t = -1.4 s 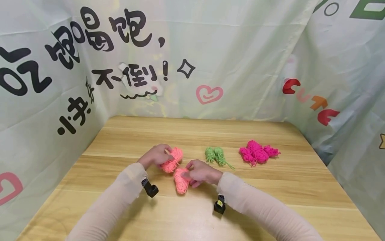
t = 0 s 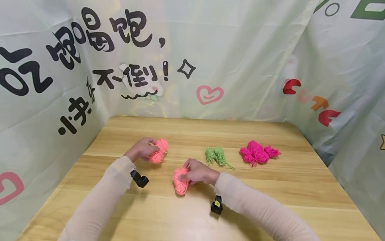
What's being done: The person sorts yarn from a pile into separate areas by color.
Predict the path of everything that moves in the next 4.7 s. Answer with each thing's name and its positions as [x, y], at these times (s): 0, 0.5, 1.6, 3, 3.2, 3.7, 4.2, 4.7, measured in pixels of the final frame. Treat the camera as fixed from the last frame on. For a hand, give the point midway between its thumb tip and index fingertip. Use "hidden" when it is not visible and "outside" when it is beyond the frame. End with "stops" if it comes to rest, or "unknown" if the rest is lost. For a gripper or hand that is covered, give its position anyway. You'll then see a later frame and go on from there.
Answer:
coral pink yarn bundle: [159, 151] [154, 149] [148, 152] [146, 152] stops
coral pink yarn bundle: [180, 181] [179, 179] [171, 162] [160, 155] stops
left hand: [161, 148] [156, 146] [150, 148] [147, 149] stops
right hand: [184, 176] [182, 175] [173, 156] [163, 150] stops

